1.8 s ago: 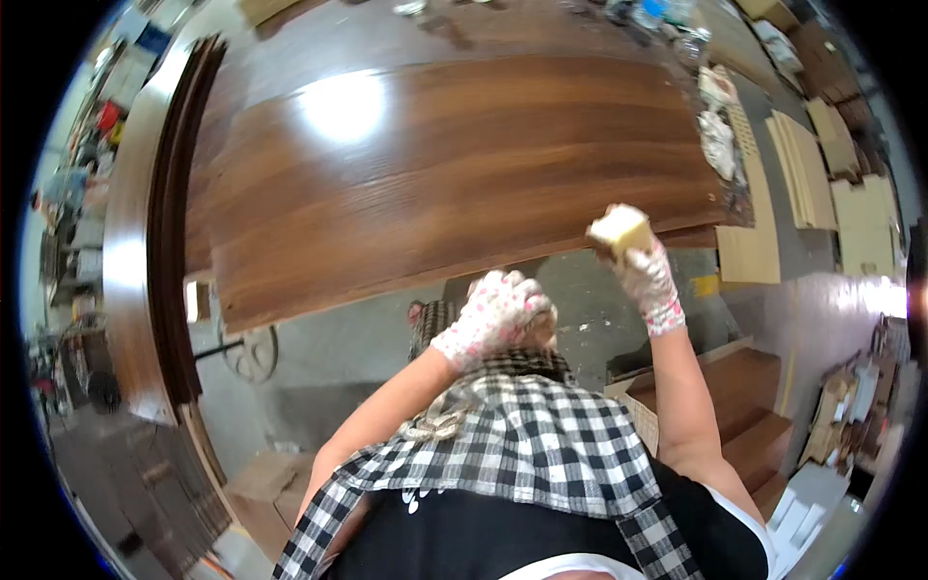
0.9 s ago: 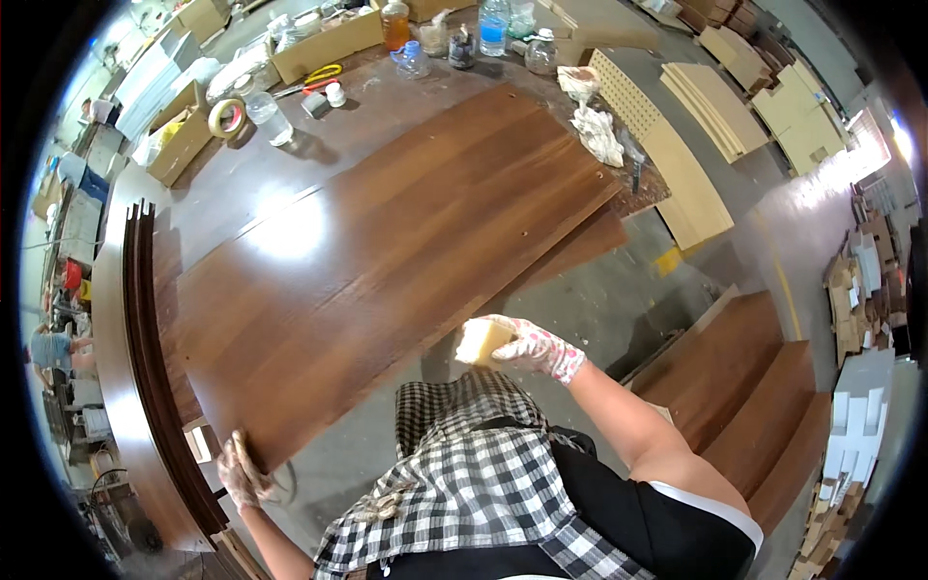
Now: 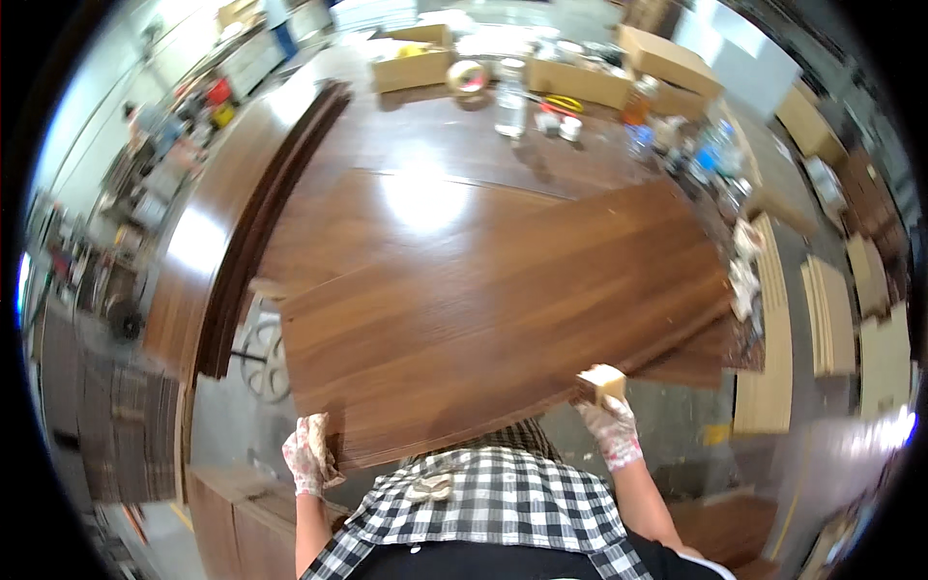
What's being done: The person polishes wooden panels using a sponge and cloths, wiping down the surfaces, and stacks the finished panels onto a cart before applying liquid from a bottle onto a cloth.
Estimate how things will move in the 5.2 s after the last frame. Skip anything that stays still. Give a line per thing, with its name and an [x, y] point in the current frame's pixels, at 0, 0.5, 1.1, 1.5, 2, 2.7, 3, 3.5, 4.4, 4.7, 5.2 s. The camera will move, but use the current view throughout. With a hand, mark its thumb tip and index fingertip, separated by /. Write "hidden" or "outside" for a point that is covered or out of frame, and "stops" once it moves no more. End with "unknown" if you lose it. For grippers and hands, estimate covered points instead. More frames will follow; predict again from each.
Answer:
yellow sponge: [602, 383] [559, 363] [283, 304] [258, 283] [493, 272] [553, 220] [502, 197] [391, 183] [432, 179] [489, 189] [340, 170]
stained beige cloth: [322, 447] [271, 444] [250, 516] [223, 480] [190, 398] [391, 271] [375, 234] [379, 234] [378, 245] [370, 248] [373, 251]
brown wooden panel: [500, 322] [397, 304] [218, 293] [191, 285] [200, 243] [276, 123] stops
left hand: [307, 418]/[317, 425] [261, 429]/[260, 425] [257, 514]/[222, 490] [220, 467]/[202, 453] [176, 368]/[185, 393] [379, 245]/[383, 237] [364, 215]/[365, 214] [366, 226]/[363, 224] [366, 231]/[361, 227] [355, 231]/[355, 232] [366, 234]/[361, 231]
right hand: [604, 400]/[597, 369] [563, 387]/[560, 340] [285, 315]/[281, 288] [258, 291]/[257, 272] [488, 282]/[494, 255] [547, 231]/[565, 209] [497, 202]/[509, 183] [390, 191]/[398, 167] [429, 188]/[442, 161] [484, 194]/[490, 179] [344, 178]/[346, 155]

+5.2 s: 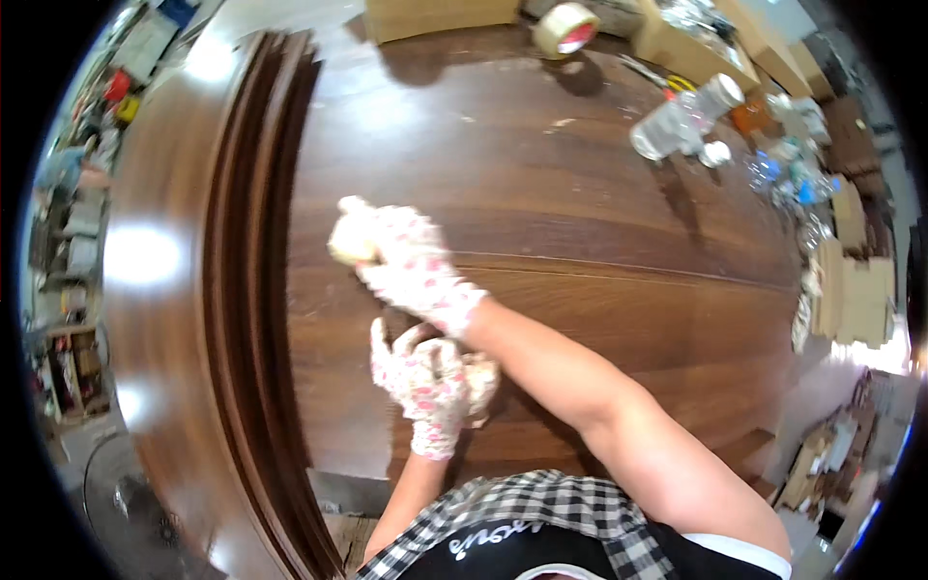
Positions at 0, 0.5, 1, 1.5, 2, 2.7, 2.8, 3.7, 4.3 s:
yellow sponge: [352, 241] [685, 258] [721, 261] [747, 266] [764, 276] [786, 280] [793, 282] [788, 290] [778, 337]
stained beige cloth: [477, 381] [470, 378] [546, 379] [674, 356] [660, 353] [654, 356] [656, 355] [729, 324] [766, 295]
left hand: [447, 350]/[434, 343] [432, 345]/[426, 340] [524, 338]/[526, 330] [669, 329]/[671, 320] [657, 324]/[657, 320] [653, 322]/[651, 321] [655, 320]/[654, 320] [735, 294]/[733, 292] [774, 283]/[765, 275]
right hand: [366, 255]/[353, 207] [678, 258]/[697, 237] [712, 263]/[724, 240] [741, 275]/[748, 247] [760, 280]/[766, 259] [787, 282]/[793, 264] [792, 288]/[798, 267] [784, 296]/[797, 282] [775, 342]/[785, 330]

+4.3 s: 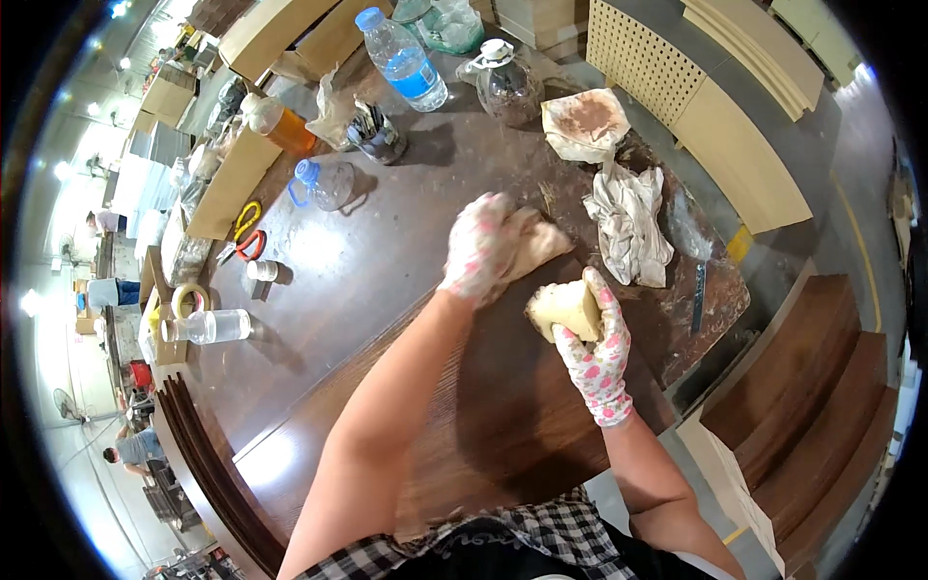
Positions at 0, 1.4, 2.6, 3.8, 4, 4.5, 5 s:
yellow sponge: [566, 310] [552, 329] [539, 488] [656, 547] [659, 579] [469, 492] [479, 493]
stained beige cloth: [531, 244] [246, 454] [355, 403] [379, 549] [230, 519] [161, 327] [168, 253]
brown wooden panel: [464, 399] [464, 399] [474, 359] [384, 402] [296, 394] [259, 343] [278, 322]
left hand: [528, 217]/[509, 219] [234, 446]/[234, 453] [345, 400]/[339, 384] [363, 547]/[357, 532] [222, 512]/[203, 507] [161, 349]/[144, 330] [157, 270]/[161, 258]
right hand: [559, 327]/[589, 279] [542, 336]/[571, 303] [526, 491]/[568, 476] [622, 566]/[675, 508] outside/[698, 540] [464, 512]/[476, 458] [473, 509]/[492, 467]

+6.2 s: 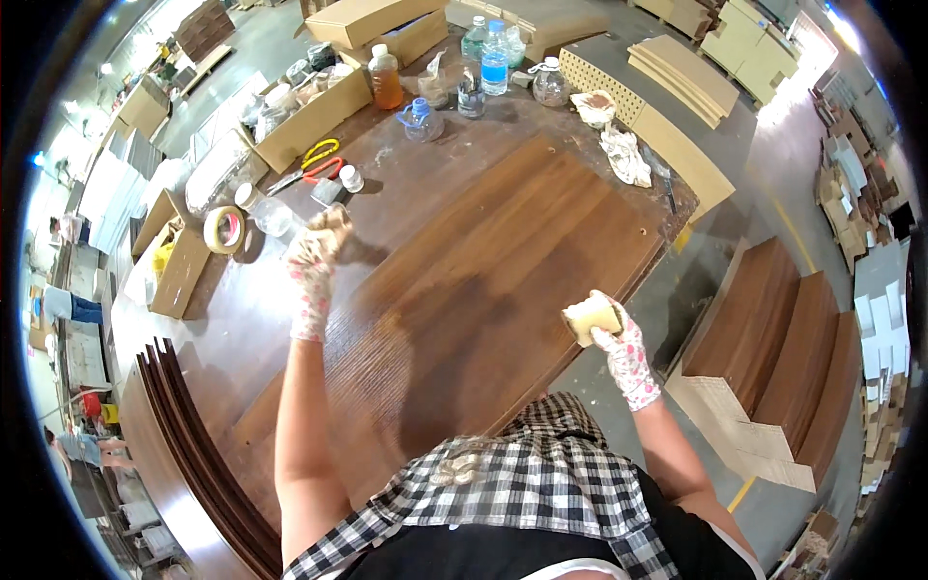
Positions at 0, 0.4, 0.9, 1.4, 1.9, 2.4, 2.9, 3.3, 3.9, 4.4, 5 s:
yellow sponge: [592, 319] [557, 247] [402, 241] [455, 198] [538, 130] [434, 215] [256, 395] [283, 362] [242, 410] [305, 331] [236, 410]
stained beige cloth: [331, 229] [442, 309] [465, 329] [460, 335] [456, 340] [467, 327] [402, 438] [409, 427] [417, 435] [405, 428] [407, 414]
left hand: [333, 233]/[336, 220] [437, 321]/[432, 296] [470, 338]/[455, 309] [466, 338]/[451, 314] [467, 340]/[447, 319] [471, 340]/[456, 306] [407, 445]/[391, 420] [412, 434]/[395, 410] [413, 435]/[401, 413] [409, 436]/[392, 407] [414, 426]/[400, 400]
right hand: [589, 330]/[596, 294] [558, 261]/[560, 222] [408, 253]/[398, 230] [456, 208]/[451, 186] [536, 139]/[532, 118] [441, 223]/[423, 195] [265, 402]/[243, 382] [289, 370]/[268, 345] [250, 417]/[225, 392] [308, 336]/[289, 305] [243, 410]/[217, 400]

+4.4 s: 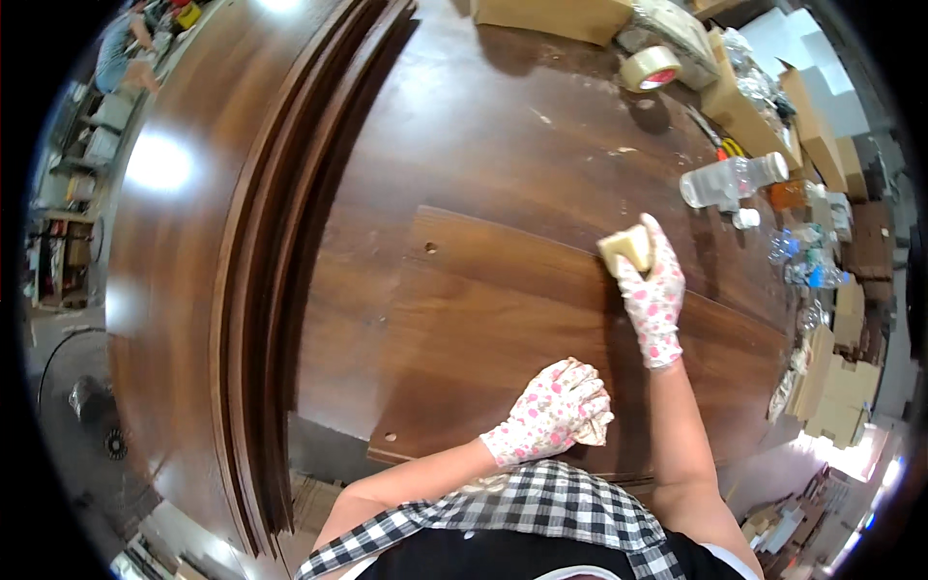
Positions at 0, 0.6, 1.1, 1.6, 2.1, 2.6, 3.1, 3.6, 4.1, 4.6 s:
yellow sponge: [626, 251] [445, 193] [512, 275] [697, 359] [686, 359] [682, 356] [680, 355] [682, 355] [680, 351] [678, 346]
stained beige cloth: [593, 422] [602, 411] [544, 322] [466, 213] [448, 218] [443, 216] [448, 189] [495, 223] [452, 212] [587, 247]
left hand: [583, 428]/[605, 397] [596, 426]/[608, 394] [556, 347]/[567, 318] [467, 221]/[475, 211] [444, 216]/[453, 204] [444, 208]/[448, 198] [445, 190]/[443, 175] [506, 237]/[490, 217] [465, 223]/[448, 203] [590, 256]/[585, 245]
right hand: [621, 257]/[647, 217] [449, 202]/[445, 153] [506, 299]/[525, 225] [698, 360]/[709, 340] [688, 363]/[700, 339] [682, 361]/[700, 337] [681, 361]/[699, 336] [683, 360]/[702, 336] [678, 356]/[699, 332] [676, 351]/[697, 328]

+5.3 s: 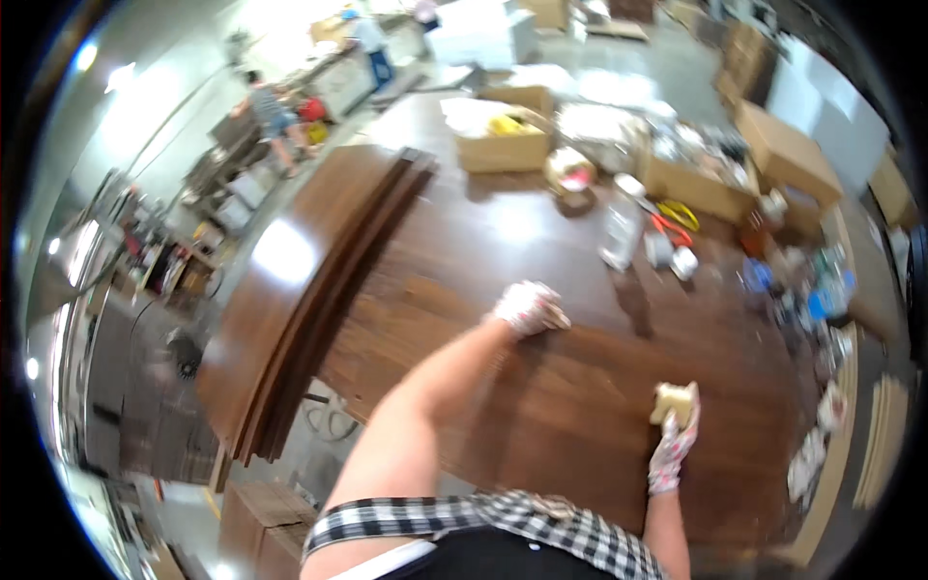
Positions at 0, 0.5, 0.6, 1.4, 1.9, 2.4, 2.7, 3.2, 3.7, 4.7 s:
yellow sponge: [673, 405] [774, 446] [786, 452] [776, 444] [778, 447] [785, 451] [791, 450] [804, 450] [804, 450] [803, 481]
stained beige cloth: [551, 315] [525, 312] [547, 320] [773, 374] [769, 376] [755, 374] [587, 324] [392, 270] [551, 374] [692, 462]
left hand: [550, 318]/[555, 310] [533, 311]/[520, 307] [556, 322]/[543, 314] [776, 370]/[766, 364] [774, 378]/[762, 369] [755, 371]/[748, 364] [595, 324]/[585, 320] [401, 262]/[392, 276] [538, 385]/[541, 362] [684, 470]/[697, 454]
right hand: [671, 410]/[692, 386] [775, 448]/[792, 446] [786, 452]/[797, 454] [775, 446]/[790, 451] [777, 449]/[792, 453] [787, 451]/[798, 455] [793, 450]/[802, 454] [805, 451]/[815, 453] [807, 447]/[814, 448] [799, 482]/[809, 472]

